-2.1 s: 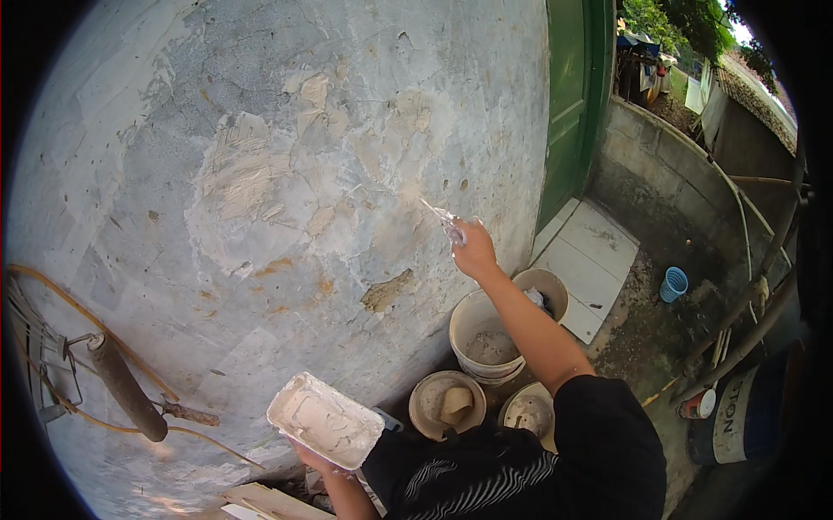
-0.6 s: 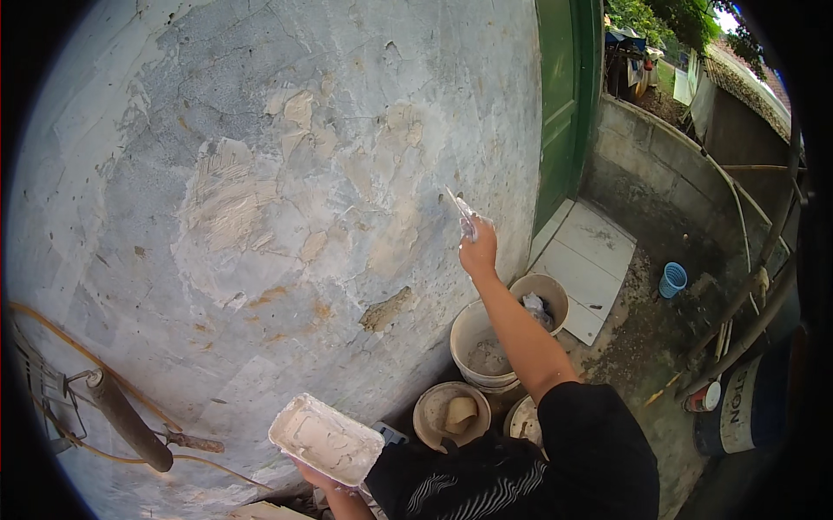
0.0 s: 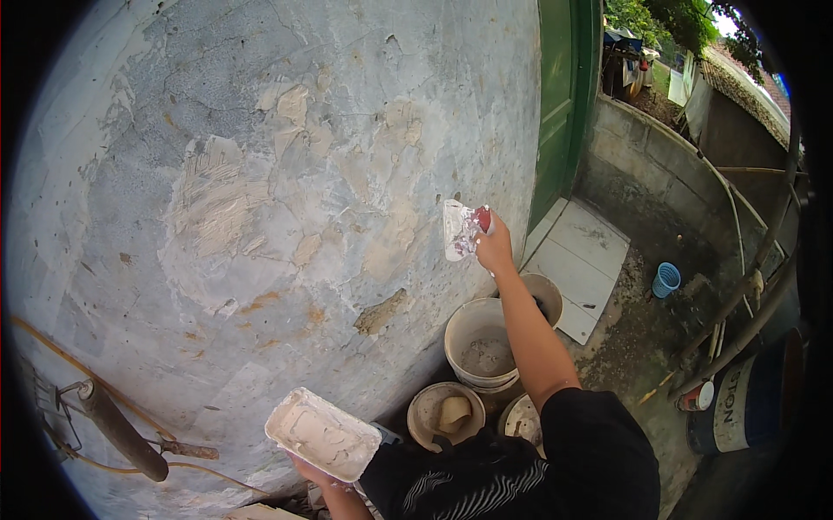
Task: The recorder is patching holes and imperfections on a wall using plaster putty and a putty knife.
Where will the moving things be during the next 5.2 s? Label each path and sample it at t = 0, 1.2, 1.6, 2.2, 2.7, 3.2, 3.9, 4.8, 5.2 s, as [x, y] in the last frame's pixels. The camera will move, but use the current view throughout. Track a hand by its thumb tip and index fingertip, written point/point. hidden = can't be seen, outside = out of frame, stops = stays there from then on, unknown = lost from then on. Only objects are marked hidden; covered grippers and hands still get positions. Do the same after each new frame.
rectangular plastic tub of putty: [323, 434] [325, 433] [324, 433] [328, 431] [326, 432] [326, 432] [325, 432] [321, 443] [311, 461]
red-handled putty knife: [466, 227] [469, 227] [463, 228] [468, 228] [460, 228] [458, 229] [441, 237] [444, 232] [455, 227]
left hand: [286, 446]/[291, 422] [285, 447]/[292, 421] [286, 446]/[292, 421] [289, 442]/[298, 417] [288, 442]/[296, 417] [287, 444]/[295, 417] [285, 444]/[294, 416] [282, 459]/[287, 430] [276, 479]/[278, 450]
right hand: [477, 234]/[474, 217] [479, 221]/[485, 210] [472, 222]/[475, 212] [474, 217]/[478, 208] [475, 220]/[478, 202] [466, 219]/[469, 214] [449, 229]/[443, 225] [454, 226]/[450, 219] [466, 223]/[461, 215]

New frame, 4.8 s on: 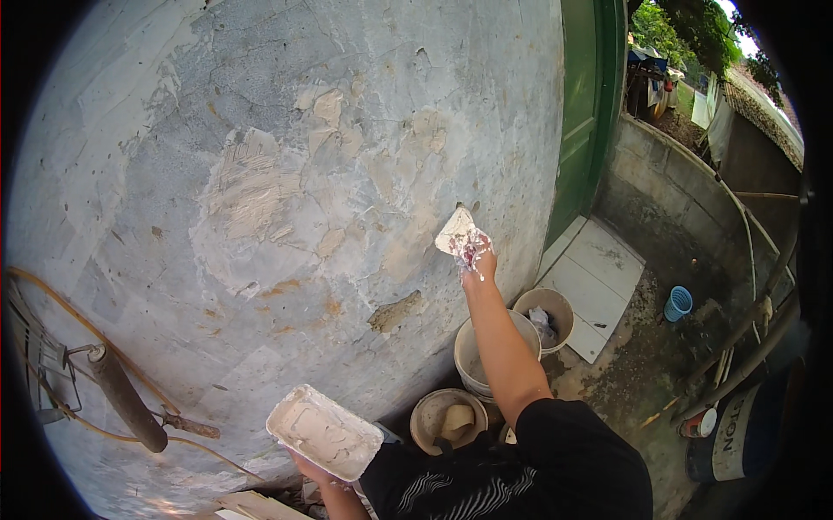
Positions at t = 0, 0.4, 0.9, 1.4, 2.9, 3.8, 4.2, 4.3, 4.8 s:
rectangular plastic tub of putty: [324, 432] [312, 449] [317, 439] [325, 432] [335, 407] [331, 414] [339, 402] [339, 404] [324, 415]
red-handled putty knife: [463, 239] [474, 235] [461, 237] [497, 224] [494, 212] [461, 212] [469, 261] [487, 231] [448, 272]
left hand: [283, 444]/[292, 416] [274, 463]/[280, 435] [281, 451]/[288, 422] [287, 442]/[295, 415] [294, 410]/[307, 387] [291, 418]/[304, 394] [298, 404]/[314, 381] [298, 406]/[314, 383] [284, 420]/[298, 395]
right hand: [473, 234]/[470, 227] [485, 232]/[480, 223] [469, 233]/[463, 228] [504, 223]/[502, 220] [487, 217]/[490, 211] [453, 238]/[456, 225] [471, 278]/[469, 263] [484, 250]/[484, 235] [454, 288]/[452, 273]

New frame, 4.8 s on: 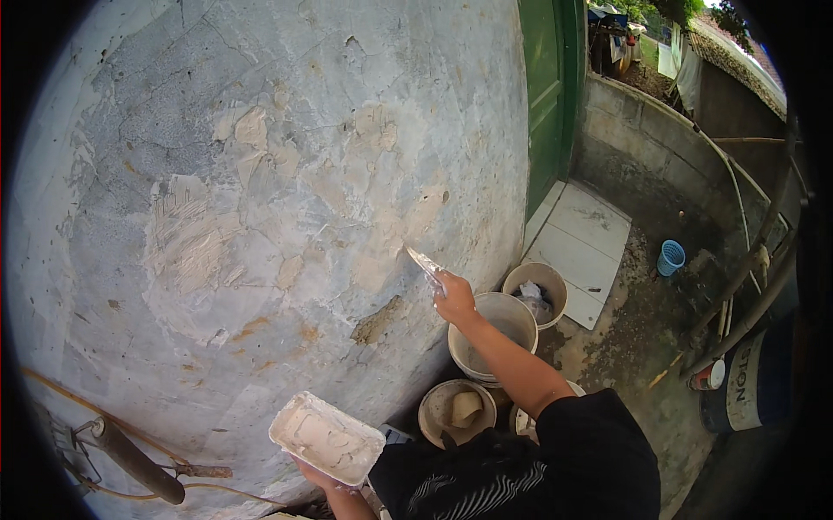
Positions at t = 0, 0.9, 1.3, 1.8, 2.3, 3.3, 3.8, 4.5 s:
rectangular plastic tub of putty: [327, 438] [343, 437] [348, 433] [329, 459] [324, 464] [328, 451] [334, 423] [336, 431]
red-handled putty knife: [428, 270] [445, 200] [458, 247] [453, 210] [435, 195] [435, 199] [428, 217] [465, 224]
left hand: [289, 450]/[298, 423] [302, 446]/[313, 416] [304, 445]/[314, 417] [292, 473]/[296, 445] [289, 480]/[291, 453] [293, 467]/[295, 442] [294, 434]/[306, 406] [296, 444]/[304, 415]
right hand: [438, 286]/[433, 272] [441, 230]/[443, 213] [456, 265]/[453, 249] [453, 217]/[455, 207] [425, 220]/[430, 211] [425, 229]/[429, 212] [419, 249]/[420, 234] [470, 235]/[466, 221]

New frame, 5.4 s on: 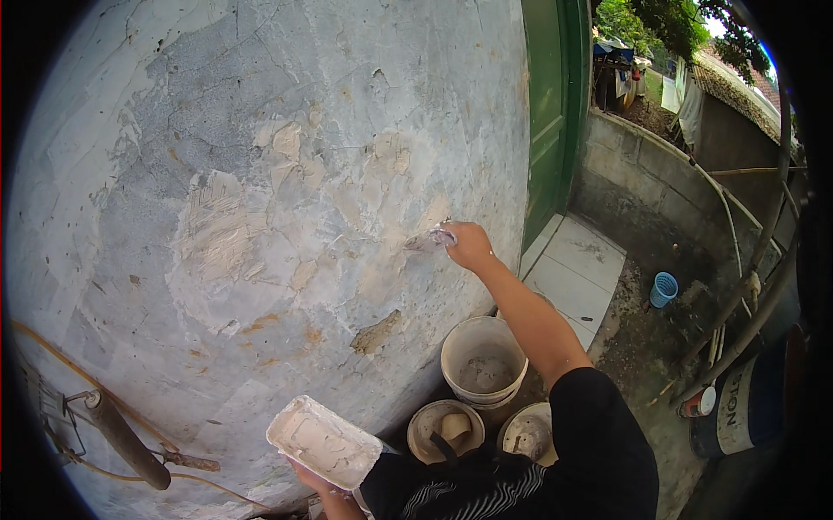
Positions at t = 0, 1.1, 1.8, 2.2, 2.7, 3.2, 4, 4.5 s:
rectangular plastic tub of putty: [324, 442] [329, 445] [323, 447] [326, 440] [328, 438] [331, 445] [332, 454] [329, 462]
red-handled putty knife: [433, 239] [450, 218] [435, 249] [447, 252] [447, 255] [426, 261] [429, 295] [430, 274]
left hand: [285, 453]/[294, 427] [289, 457]/[297, 431] [284, 456]/[293, 430] [286, 449]/[295, 423] [290, 448]/[299, 422] [294, 453]/[303, 428] [294, 466]/[303, 439] [292, 476]/[299, 450]
right hand: [451, 244]/[441, 228] [463, 224]/[458, 213] [444, 270]/[439, 255] [451, 271]/[446, 258] [456, 268]/[451, 251] [440, 277]/[431, 262] [441, 305]/[434, 293] [434, 285]/[432, 272]

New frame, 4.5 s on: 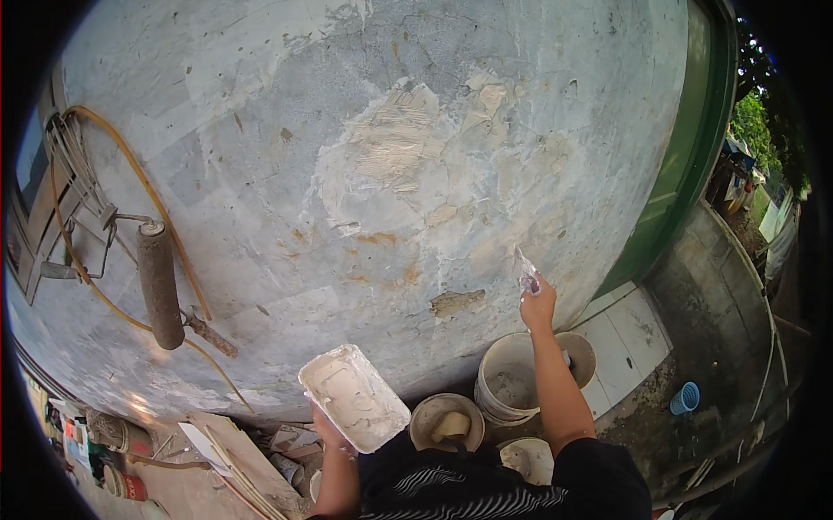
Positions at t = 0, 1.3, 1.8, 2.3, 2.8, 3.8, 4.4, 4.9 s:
rectangular plastic tub of putty: [354, 398] [325, 380] [322, 380] [308, 387] [310, 385] [314, 378] [313, 368] [324, 364]
red-handled putty knife: [527, 273] [385, 349] [379, 350] [360, 362] [366, 355] [371, 357] [370, 365] [374, 369]
left hand: [311, 395]/[331, 373] [283, 400]/[299, 359] [286, 410]/[296, 364] [281, 414]/[286, 371] [281, 421]/[283, 374] [288, 412]/[290, 368] [303, 411]/[290, 366] [306, 405]/[304, 359]
right hand: [527, 284]/[530, 272] [399, 359]/[399, 343] [395, 363]/[396, 353] [373, 381]/[373, 364] [381, 375]/[382, 354] [387, 367]/[385, 356] [386, 371]/[382, 357] [388, 373]/[381, 365]

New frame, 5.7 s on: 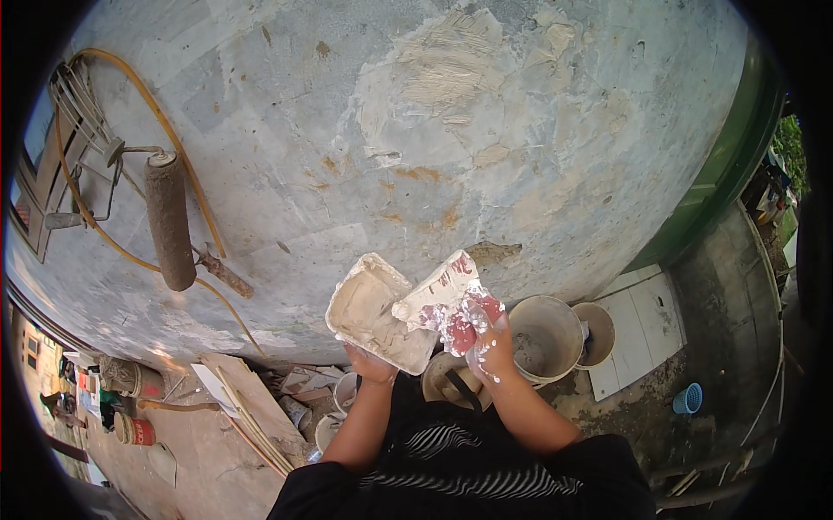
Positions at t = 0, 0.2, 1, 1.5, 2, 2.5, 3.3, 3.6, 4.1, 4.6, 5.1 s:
rectangular plastic tub of putty: [379, 315] [379, 316] [368, 330] [365, 333] [367, 330] [366, 332] [361, 342] [361, 345] [330, 389] [304, 426] [263, 498]
red-handled putty knife: [448, 299] [462, 295] [534, 279] [586, 259] [577, 225] [588, 231] [559, 225] [493, 249] [335, 367] [313, 423] [285, 512]
left hand: [339, 339]/[356, 297] [332, 334]/[351, 295] [326, 331]/[355, 302] [325, 334]/[349, 306] [324, 333]/[347, 304] [325, 335]/[349, 305] [320, 347]/[339, 319] [319, 350]/[338, 323] unknown
right hand: [469, 304]/[464, 292] [484, 301]/[479, 292] [550, 287]/[547, 283] [588, 264]/[589, 256] [573, 231]/[582, 225] [585, 236]/[594, 228] [555, 231]/[562, 222] [502, 256]/[502, 246] [352, 368]/[343, 358] [324, 429]/[317, 413] [302, 517]/[283, 507]

